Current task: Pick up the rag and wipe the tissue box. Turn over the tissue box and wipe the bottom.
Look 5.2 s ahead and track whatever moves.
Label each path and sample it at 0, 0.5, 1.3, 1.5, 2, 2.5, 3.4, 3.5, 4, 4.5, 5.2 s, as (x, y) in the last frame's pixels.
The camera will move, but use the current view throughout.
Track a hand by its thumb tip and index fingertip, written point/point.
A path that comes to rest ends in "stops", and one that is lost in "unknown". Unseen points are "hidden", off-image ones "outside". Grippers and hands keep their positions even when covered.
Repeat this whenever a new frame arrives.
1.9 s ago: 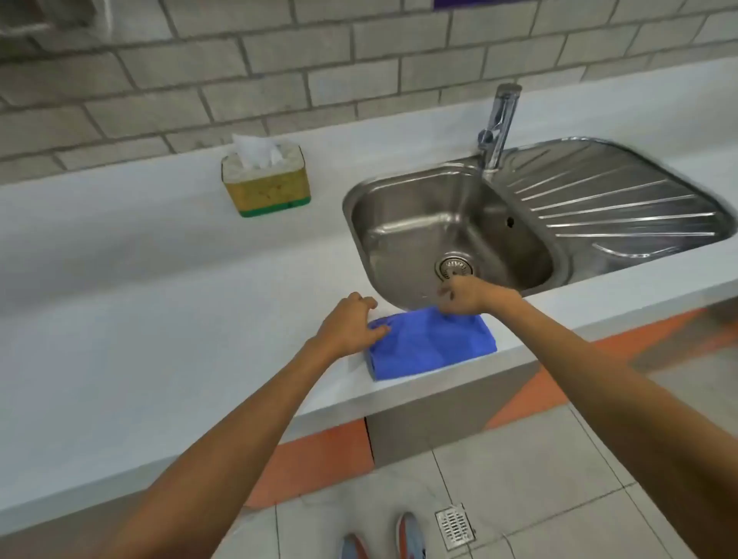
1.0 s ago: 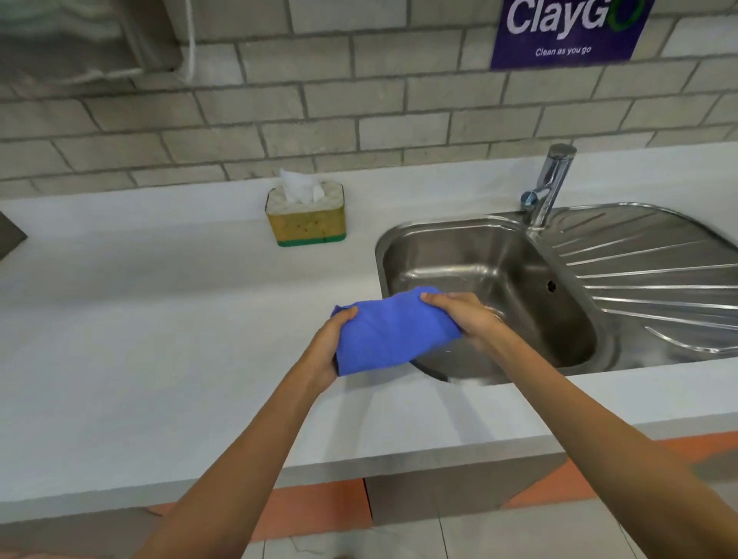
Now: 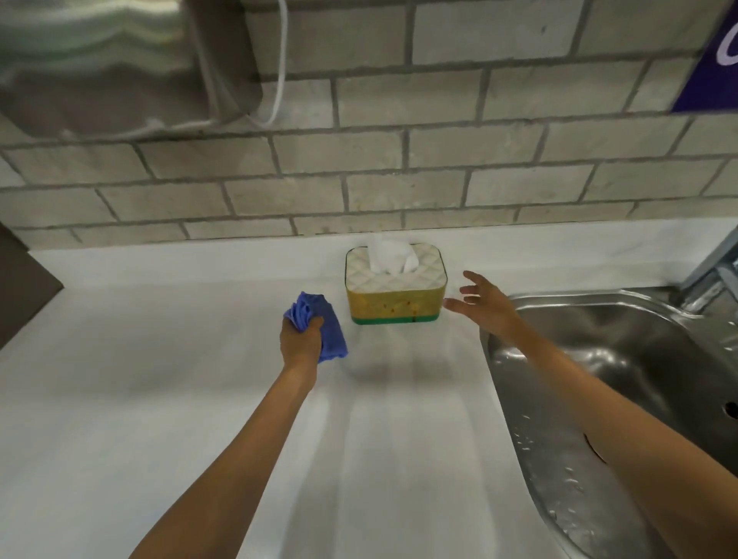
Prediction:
blue rag: (319, 326) (334, 300) (323, 378) (320, 396) (322, 380) (320, 369) (422, 369) (412, 363) (417, 354) (423, 355) (355, 345)
yellow and green tissue box: (395, 284) (395, 283) (399, 374) (403, 396) (405, 387) (402, 374) (398, 350) (400, 350) (398, 353) (398, 356) (407, 358)
left hand: (319, 319)/(308, 312) (334, 276)/(328, 284) (323, 340)/(326, 352) (317, 352)/(323, 367) (318, 339)/(325, 356) (314, 321)/(319, 344) (461, 385)/(431, 354) (447, 383)/(418, 349) (435, 379)/(417, 340) (438, 377)/(416, 343) (378, 362)/(354, 336)
right hand: (440, 303)/(460, 274) (425, 281)/(424, 267) (451, 371)/(440, 352) (463, 386)/(456, 348) (455, 356)/(457, 346) (452, 422)/(458, 313) (454, 400)/(446, 320) stops

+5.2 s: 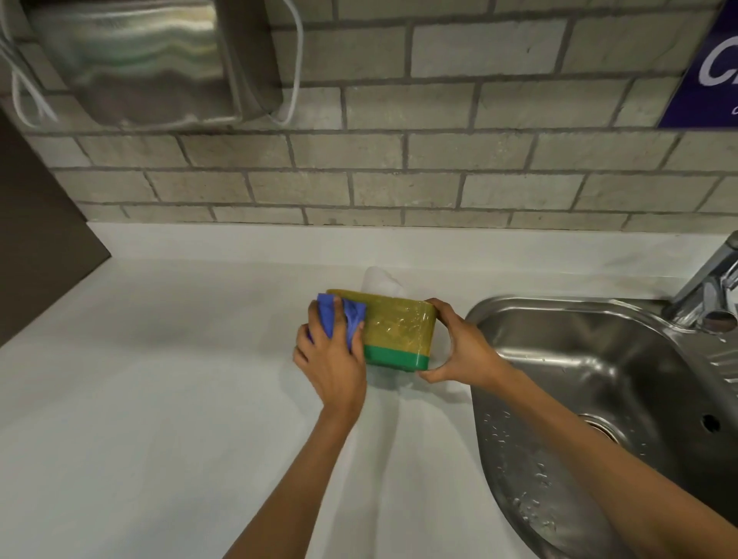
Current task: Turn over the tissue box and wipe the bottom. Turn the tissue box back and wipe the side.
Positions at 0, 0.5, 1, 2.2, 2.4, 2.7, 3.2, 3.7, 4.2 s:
blue rag: (339, 317) (328, 316) (317, 375) (332, 368) (328, 379) (355, 430) (306, 390) (305, 412) (313, 393)
yellow and green tissue box: (381, 330) (381, 332) (385, 366) (380, 357) (380, 355) (380, 353) (359, 354) (352, 351) (362, 347)
left hand: (357, 333)/(339, 309) (344, 323)/(324, 302) (312, 340)/(321, 354) (324, 337)/(332, 350) (318, 349)/(328, 360) (337, 396)/(354, 408) (291, 359)/(302, 372) (278, 383)/(294, 396) (301, 367)/(309, 376)
right hand: (415, 374)/(418, 304) (416, 379)/(420, 308) (415, 401)/(444, 326) (395, 441)/(427, 372) (426, 414)/(459, 354) (419, 415)/(441, 346) (383, 420)/(396, 364) (424, 312)/(420, 298) (427, 328)/(413, 334)

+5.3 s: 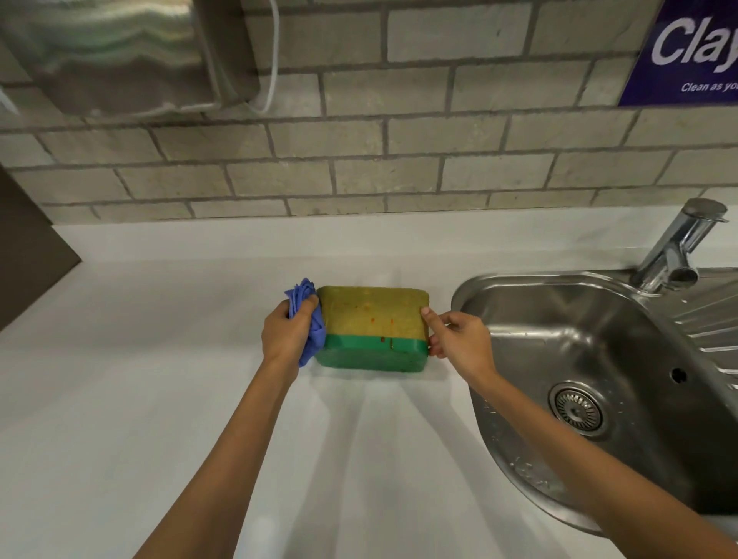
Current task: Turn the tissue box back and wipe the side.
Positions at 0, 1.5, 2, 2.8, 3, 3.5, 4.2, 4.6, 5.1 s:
blue rag: (309, 320) (344, 306) (342, 320) (394, 341) (356, 346) (400, 316) (365, 314) (359, 355) (325, 319)
yellow and green tissue box: (372, 327) (375, 328) (370, 330) (355, 330) (359, 329) (348, 325) (361, 318) (365, 320) (365, 326)
left hand: (312, 296)/(314, 308) (351, 312)/(338, 300) (360, 328)/(345, 317) (400, 367)/(401, 333) (363, 373)/(366, 335) (406, 341)/(402, 305) (379, 332)/(373, 301) (365, 379)/(369, 340) (334, 328)/(321, 304)
right hand: (422, 308)/(426, 329) (399, 366)/(415, 289) (398, 366)/(412, 291) (393, 369)/(404, 291) (395, 367)/(405, 289) (390, 370)/(400, 293) (384, 363)/(396, 284) (396, 363)/(408, 285) (396, 365)/(404, 291)

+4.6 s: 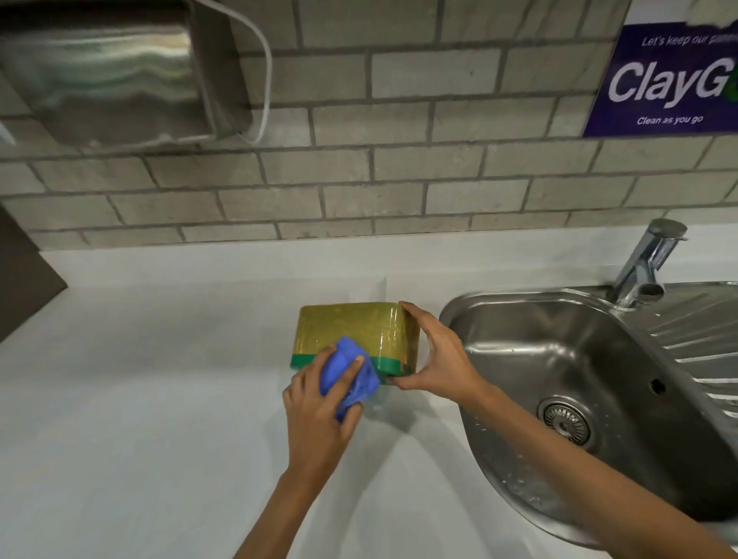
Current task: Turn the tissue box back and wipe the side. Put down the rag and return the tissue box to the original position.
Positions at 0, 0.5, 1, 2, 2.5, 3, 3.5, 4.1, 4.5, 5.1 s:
blue rag: (349, 373) (318, 338) (297, 358) (314, 380) (364, 425) (456, 456) (558, 543) outside stops
yellow and green tissue box: (355, 339) (355, 344) (363, 343) (376, 345) (375, 347) (375, 347) (375, 347) (375, 347) (375, 347) (360, 330)
left hand: (356, 397)/(359, 358) (325, 347)/(312, 324) (294, 344)/(296, 344) (304, 366)/(315, 363) (352, 411)/(372, 406) (438, 452)/(459, 452) (533, 542)/(511, 523) (408, 451)/(404, 442) (345, 370)/(359, 369) (302, 311)/(319, 323)
right hand: (386, 381)/(396, 303) (387, 383)/(393, 310) (405, 380)/(417, 303) (406, 376)/(429, 333) (360, 461)/(372, 409) (517, 457)/(526, 457) outside (565, 430)/(550, 410) (440, 308)/(431, 319) (431, 302)/(404, 325)

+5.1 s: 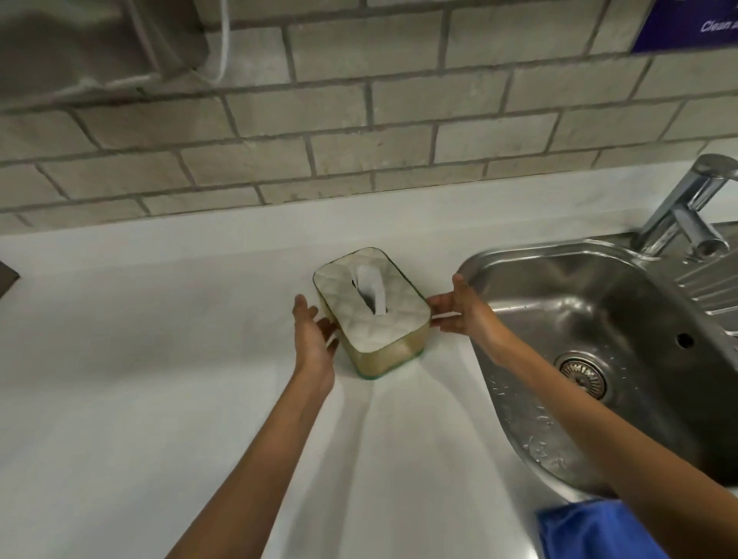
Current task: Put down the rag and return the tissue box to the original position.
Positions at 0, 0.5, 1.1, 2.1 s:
yellow and green tissue box: (372, 311) (363, 306) (351, 277) (353, 241)
left hand: (303, 296)/(323, 304) (277, 313)/(292, 316) (289, 281)/(317, 283) (292, 231)/(311, 238)
right hand: (454, 274)/(423, 302) (438, 254)/(428, 270) (417, 252)/(401, 264) (409, 227)/(400, 240)

